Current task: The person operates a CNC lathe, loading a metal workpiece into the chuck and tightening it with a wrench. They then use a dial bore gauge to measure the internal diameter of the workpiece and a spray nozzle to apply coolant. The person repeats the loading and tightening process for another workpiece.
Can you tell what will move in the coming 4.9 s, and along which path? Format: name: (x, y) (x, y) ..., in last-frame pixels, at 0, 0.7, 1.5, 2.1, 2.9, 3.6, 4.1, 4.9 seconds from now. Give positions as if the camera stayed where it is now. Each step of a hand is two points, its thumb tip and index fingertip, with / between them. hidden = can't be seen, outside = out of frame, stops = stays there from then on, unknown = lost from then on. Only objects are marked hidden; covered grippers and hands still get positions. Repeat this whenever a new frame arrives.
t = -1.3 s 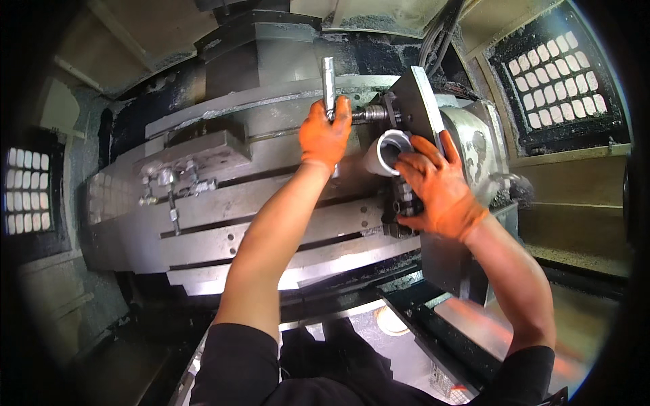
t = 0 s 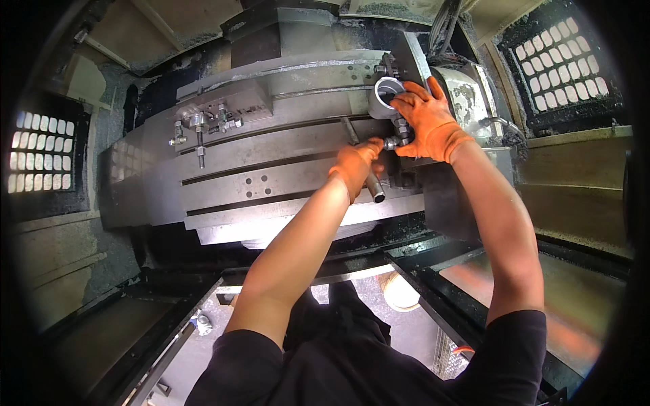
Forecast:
steel T-handle socket wrench: (365, 157) (357, 148) (339, 75) (342, 75) (251, 209) (339, 246) (350, 274) (363, 299)
left hand: (382, 143)/(379, 149) (366, 163)/(350, 141) (350, 81)/(350, 83) (351, 91)/(342, 86) (262, 226)/(255, 219) (330, 254)/(336, 230) (403, 109)/(383, 74) (398, 88)/(376, 56)
right hand: (402, 149)/(397, 101) (400, 150)/(395, 103) (400, 151)/(396, 107) (399, 151)/(395, 107) (386, 152)/(401, 119) (329, 251)/(332, 242) (344, 278)/(350, 270) (354, 309)/(359, 307)

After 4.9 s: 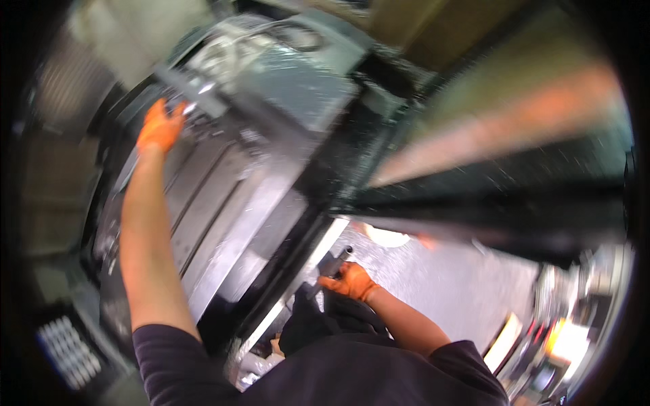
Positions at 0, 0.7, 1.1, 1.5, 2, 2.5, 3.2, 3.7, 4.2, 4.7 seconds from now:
steel T-handle socket wrench: (332, 267) (488, 214) (504, 174) (512, 206) stops
sliding machine door with window and air gun: (498, 132) (498, 132) (498, 132) (498, 132) (498, 132) (510, 129) (475, 82) (503, 113) (510, 231) (409, 289)
left hand: (182, 105)/(159, 100) (281, 344)/(276, 344) (295, 340)/(292, 338) (302, 364)/(297, 363) (270, 393)/(262, 395) outside outside outside outside (291, 379)/(262, 365)
right hand: (326, 282)/(334, 277) (492, 211)/(487, 208) (502, 168)/(495, 157) (502, 185)/(494, 187) (534, 161)/(522, 165) (453, 250)/(454, 196) (420, 167)/(420, 145) (398, 222)/(397, 202) (355, 323)/(349, 308) (310, 380)/(304, 355)

